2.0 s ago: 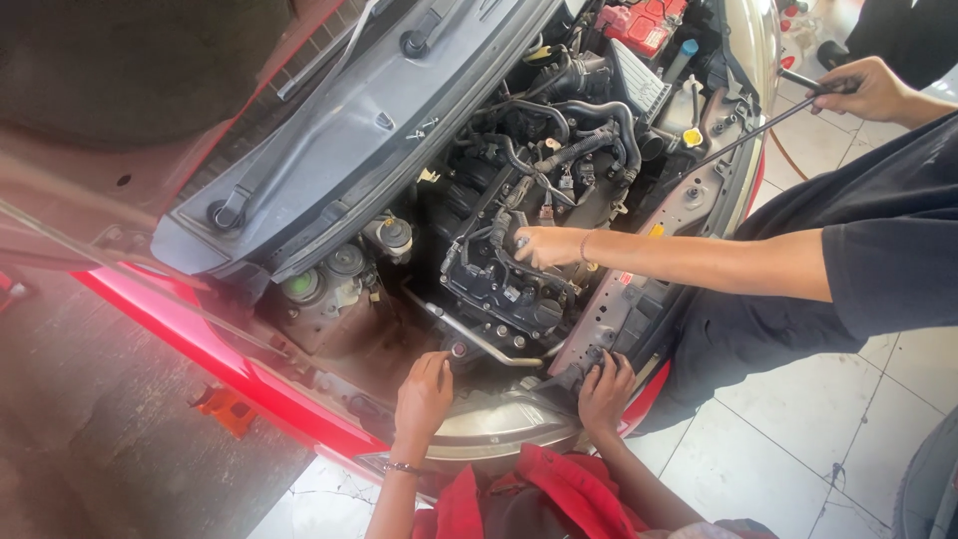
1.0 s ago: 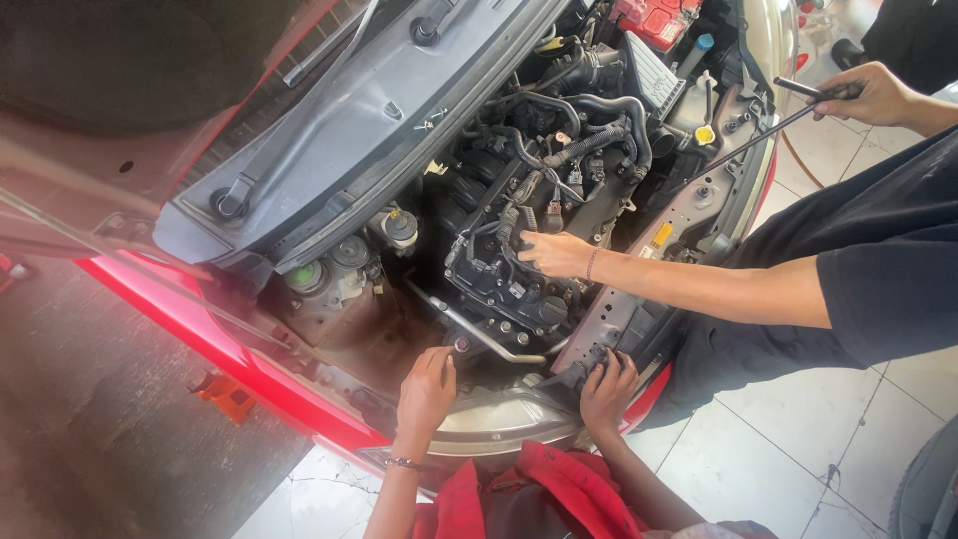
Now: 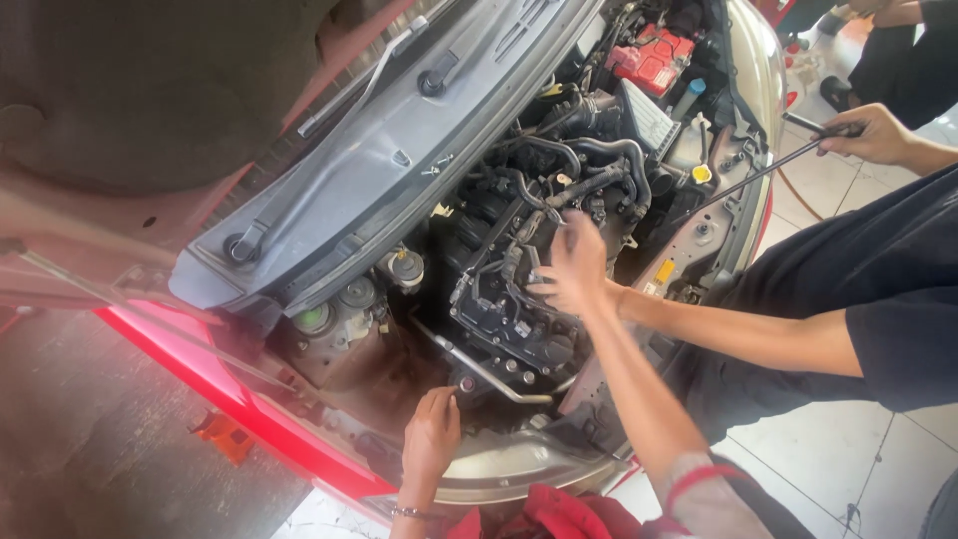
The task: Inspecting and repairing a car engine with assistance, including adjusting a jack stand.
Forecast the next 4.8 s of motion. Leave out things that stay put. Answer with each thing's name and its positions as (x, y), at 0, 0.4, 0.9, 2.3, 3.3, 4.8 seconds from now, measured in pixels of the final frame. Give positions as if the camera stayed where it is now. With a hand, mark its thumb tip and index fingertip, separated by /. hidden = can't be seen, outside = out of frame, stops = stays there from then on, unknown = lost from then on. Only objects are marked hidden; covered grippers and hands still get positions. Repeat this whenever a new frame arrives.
right hand: (561, 231)/(565, 217) (578, 225)/(566, 206) (584, 232)/(575, 208) (599, 338)/(607, 315) (616, 382)/(632, 364) (465, 424)/(451, 394)

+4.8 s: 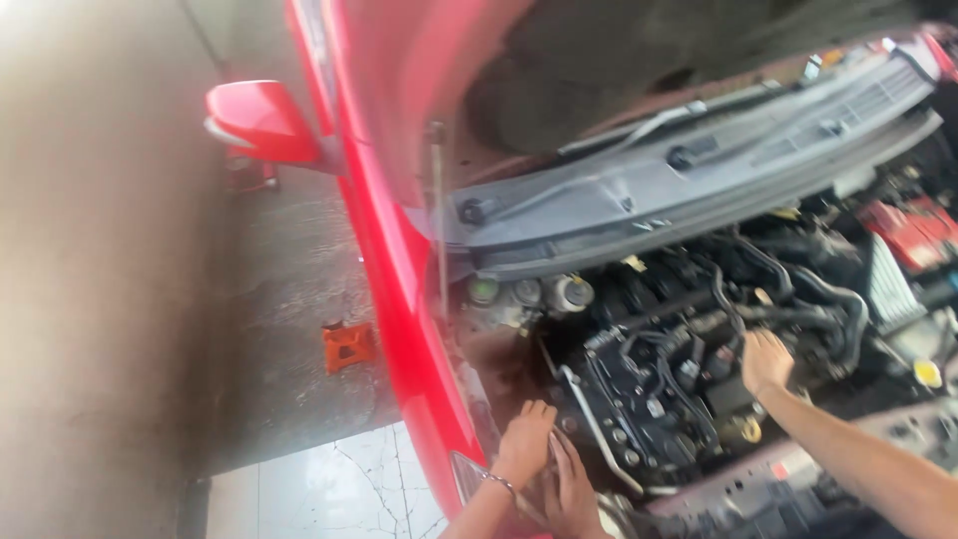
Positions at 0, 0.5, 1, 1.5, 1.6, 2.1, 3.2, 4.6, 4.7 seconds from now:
left hand: (551, 433)/(552, 420) (556, 436)/(555, 424) (549, 442)/(549, 430) (555, 453)/(544, 445) (551, 456)/(543, 443) (552, 468)/(546, 452) (553, 465)/(547, 446) (551, 469)/(542, 457) (551, 469)/(541, 458)

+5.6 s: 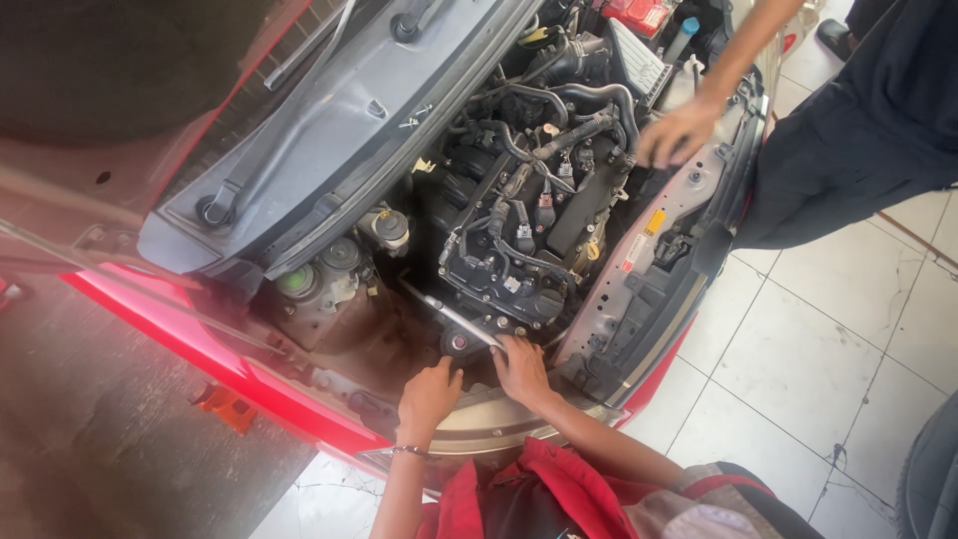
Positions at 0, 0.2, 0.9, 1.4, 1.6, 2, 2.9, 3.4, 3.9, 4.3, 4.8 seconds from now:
right hand: (495, 350)/(498, 338) (495, 351)/(499, 338) (495, 351)/(500, 339) (501, 352)/(504, 339) (544, 339)/(545, 324) (602, 337)/(620, 318) (607, 314)/(623, 293) (570, 197)/(564, 186) (565, 191)/(567, 183) (565, 192)/(565, 186) (546, 217)/(549, 206)

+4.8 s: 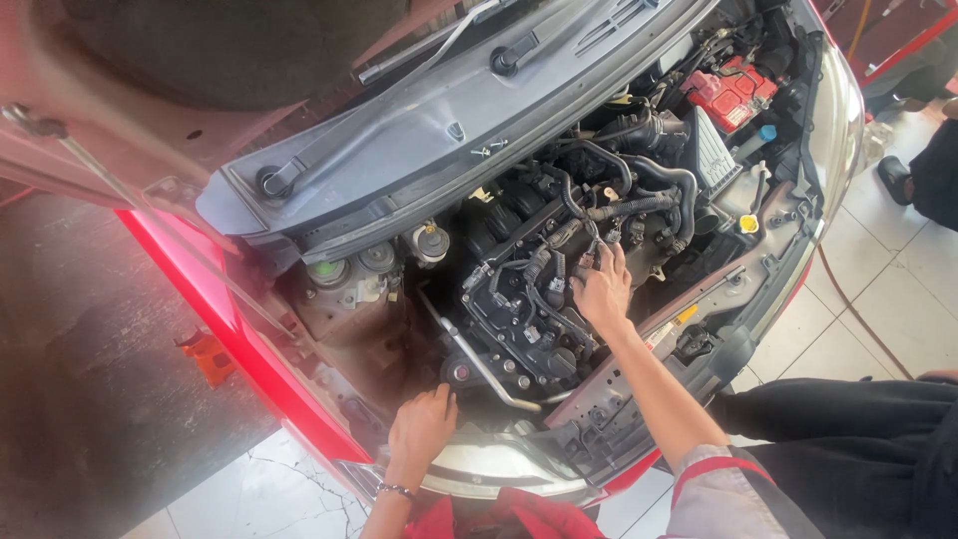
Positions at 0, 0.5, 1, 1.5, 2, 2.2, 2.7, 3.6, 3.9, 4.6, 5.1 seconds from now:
metal T-handle socket wrench: (699, 292) (699, 292) (686, 308) (730, 298) (797, 200) (796, 193) (788, 198) (788, 201) (787, 201) (773, 208) (779, 199)
left hand: (452, 398)/(443, 402) (453, 399)/(444, 402) (454, 396)/(444, 400) (448, 387)/(442, 383) (563, 467)/(542, 454) (554, 488)/(533, 479) (559, 488)/(539, 480) (555, 489)/(536, 480) stops
right hand: (574, 283)/(581, 273) (571, 290)/(582, 275) (645, 336)/(651, 313) (722, 311)/(721, 294) (754, 207)/(748, 204) (734, 204)/(731, 202) (719, 206)/(718, 192) (706, 216)/(699, 198) (703, 220)/(704, 206) (693, 231)/(681, 217) (696, 216)/(686, 203)

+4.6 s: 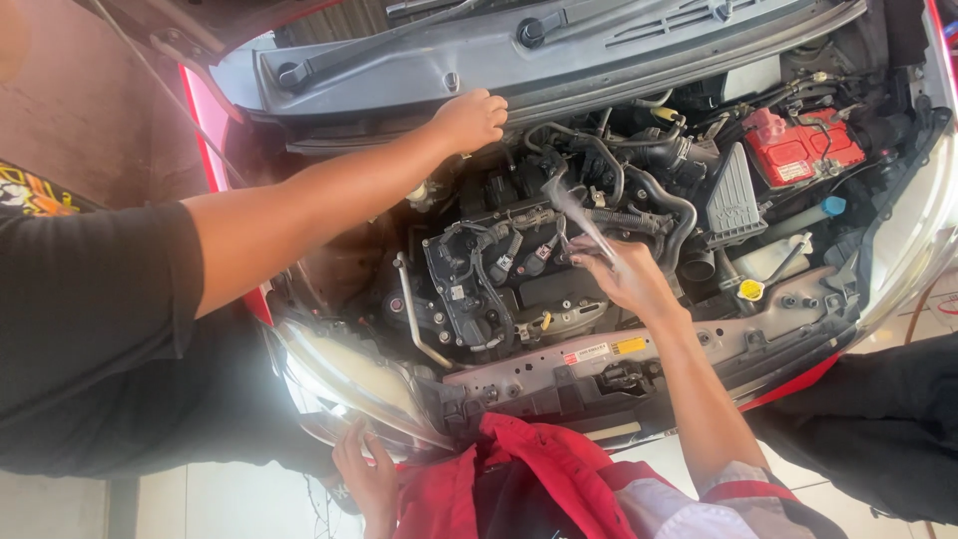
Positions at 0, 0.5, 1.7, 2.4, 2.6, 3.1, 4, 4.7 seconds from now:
metal T-handle socket wrench: (602, 243) (605, 232) (739, 338) (691, 374) (690, 371) (760, 367) outside outside
small bunch of metal bolts: (485, 119) (485, 119) (485, 119) (485, 119) (485, 119) (502, 208) (532, 361) (517, 463)
left hand: (371, 437)/(359, 420) (372, 438)/(361, 424) (587, 302)/(594, 307) (605, 365)/(625, 352) (604, 347)/(645, 355) (585, 332)/(629, 338) (529, 346)/(545, 365) (550, 481)/(554, 471)
right hand: (579, 258)/(578, 242) (584, 244)/(582, 229) (800, 328)/(790, 315) (772, 326)/(750, 322) (764, 325)/(744, 318) (810, 350)/(795, 345) (543, 360)/(524, 365) (536, 449)/(528, 457)

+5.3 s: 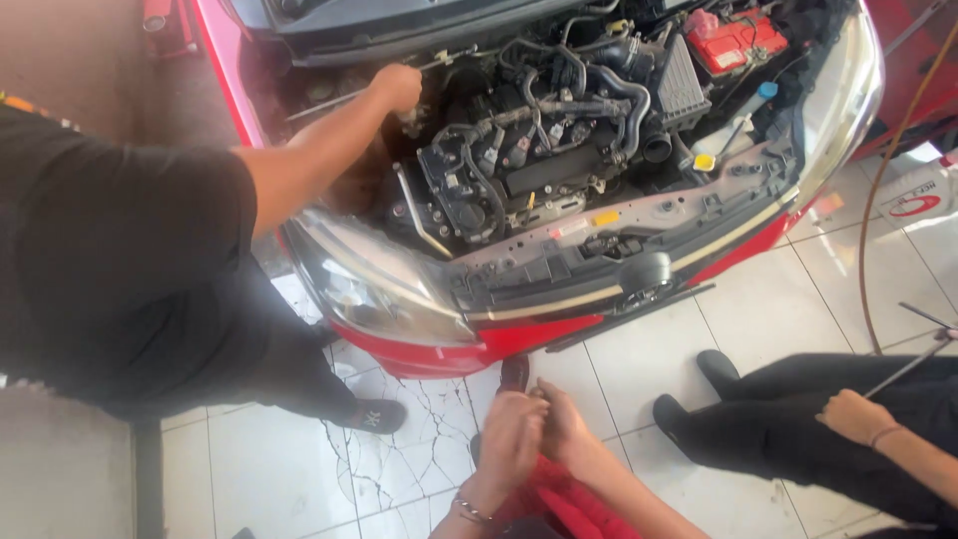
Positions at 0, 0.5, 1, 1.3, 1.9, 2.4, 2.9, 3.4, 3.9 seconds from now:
small bunch of metal bolts: (536, 398) (553, 446) (583, 472) (588, 475) (573, 459) (563, 459) (563, 445) (564, 450) (576, 470)
left hand: (532, 413)/(545, 405) (366, 429)/(369, 419) (358, 409)/(368, 413) outside (377, 479)/(388, 469) stops
right hand: (541, 380)/(540, 393) (562, 412)/(559, 410) (589, 440)/(583, 435) (591, 437)/(588, 434) (579, 422)/(573, 411) (576, 434)/(568, 417) (575, 414)/(566, 400) (580, 410)/(568, 411) (593, 423)/(586, 435)

